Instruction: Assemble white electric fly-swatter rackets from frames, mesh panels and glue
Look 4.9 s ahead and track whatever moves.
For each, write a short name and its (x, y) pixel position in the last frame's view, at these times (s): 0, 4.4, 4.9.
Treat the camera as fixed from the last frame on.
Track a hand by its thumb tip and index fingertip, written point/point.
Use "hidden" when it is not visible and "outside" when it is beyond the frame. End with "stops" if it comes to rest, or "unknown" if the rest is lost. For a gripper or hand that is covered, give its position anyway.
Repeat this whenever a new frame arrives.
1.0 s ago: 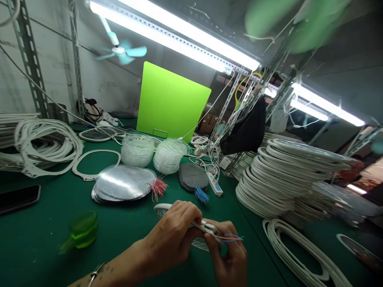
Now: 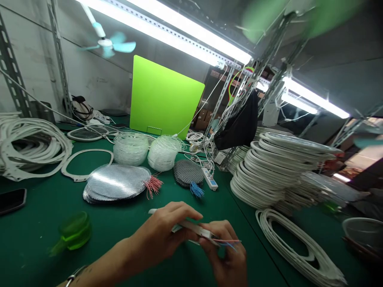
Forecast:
left hand: (197, 234)/(203, 227) outside outside

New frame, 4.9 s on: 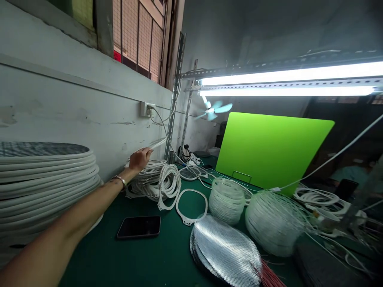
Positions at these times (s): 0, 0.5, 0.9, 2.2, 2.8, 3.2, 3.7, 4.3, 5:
white plastic racket frame: (154, 145) outside outside outside outside stops
white plastic racket frame: (154, 147) outside hidden hidden hidden hidden hidden hidden hidden

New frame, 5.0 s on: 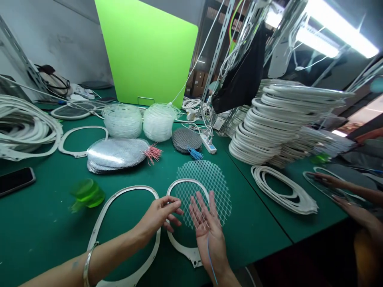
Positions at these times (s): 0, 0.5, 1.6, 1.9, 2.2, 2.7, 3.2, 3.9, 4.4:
metal mesh panel with blue wire: (202, 195) (202, 214) (192, 212) (191, 213) (190, 212) (188, 209) (190, 210) (190, 210) (191, 213)
left hand: (181, 199)/(179, 203) (172, 183)/(168, 187) (169, 182)/(169, 184) (173, 199)/(183, 190) (171, 201)/(182, 191) (198, 268)/(207, 258) outside (206, 273)/(210, 283) (202, 274)/(205, 263)
right hand: (210, 205)/(215, 191) (216, 236)/(187, 215) (198, 240)/(172, 213) (198, 245)/(175, 213) (196, 215)/(187, 198) (191, 237)/(181, 210) (192, 244)/(181, 210) (197, 254)/(182, 209) (198, 258)/(181, 209)

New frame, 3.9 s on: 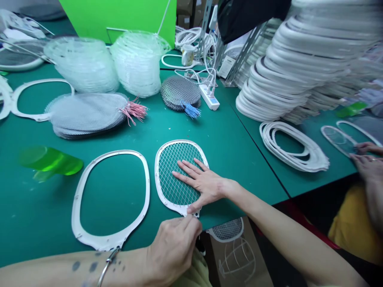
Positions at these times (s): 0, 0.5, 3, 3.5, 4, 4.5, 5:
left hand: (194, 230)/(199, 237) (189, 233)/(194, 223) (172, 137)/(174, 140) (173, 139)/(174, 141) (172, 139)/(174, 142) (173, 139)/(174, 142) (175, 140)/(171, 138)

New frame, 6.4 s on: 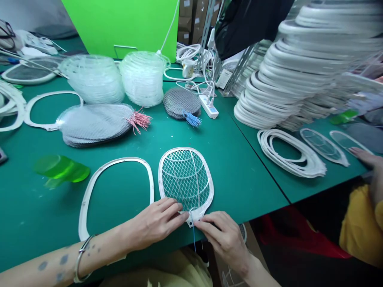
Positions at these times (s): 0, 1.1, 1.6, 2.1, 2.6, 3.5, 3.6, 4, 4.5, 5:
white plastic racket frame: (118, 203) (118, 203) (118, 203) (118, 203) (154, 186) (144, 139) stops
white plastic racket frame: (186, 182) (186, 182) (186, 182) (187, 186) (230, 179) (228, 185) stops
metal mesh panel with blue wire: (186, 180) (186, 180) (186, 180) (187, 184) (230, 179) (229, 185) stops
clear plastic spacer grid: (186, 180) (186, 179) (186, 180) (187, 184) (231, 178) (230, 184) stops
left hand: (177, 220)/(189, 214) (179, 228)/(196, 215) (178, 228)/(195, 215) (162, 197)/(164, 166) (190, 207)/(192, 175) (180, 108)/(177, 110) (183, 108)/(180, 109) (188, 108)/(184, 108) (187, 109)/(184, 106) (189, 105)/(188, 102)
right hand: (203, 226)/(195, 223) (194, 211)/(205, 214) (195, 211)/(202, 210) (197, 210)/(205, 173) (235, 172)/(235, 159) (187, 109)/(190, 108) (188, 107)/(190, 107) (190, 104)/(191, 105) (192, 103)/(192, 105) (193, 105)/(193, 107)

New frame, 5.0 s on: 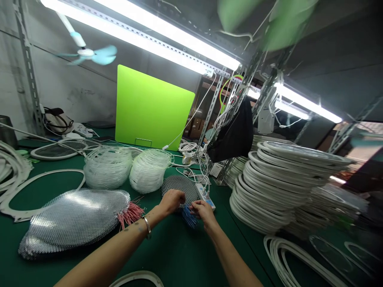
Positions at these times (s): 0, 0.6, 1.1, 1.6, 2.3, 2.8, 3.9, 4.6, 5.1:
white plastic racket frame: (136, 281) (136, 281) (136, 281) outside outside stops
metal mesh panel with blue wire: (180, 190) (179, 187) (180, 224) outside outside outside outside outside outside
left hand: (187, 200)/(186, 195) (184, 198)/(187, 196) (169, 230)/(164, 230) outside outside outside outside outside unknown
right hand: (190, 199)/(190, 200) (187, 179)/(185, 181) (190, 237)/(190, 224) outside outside outside outside outside outside

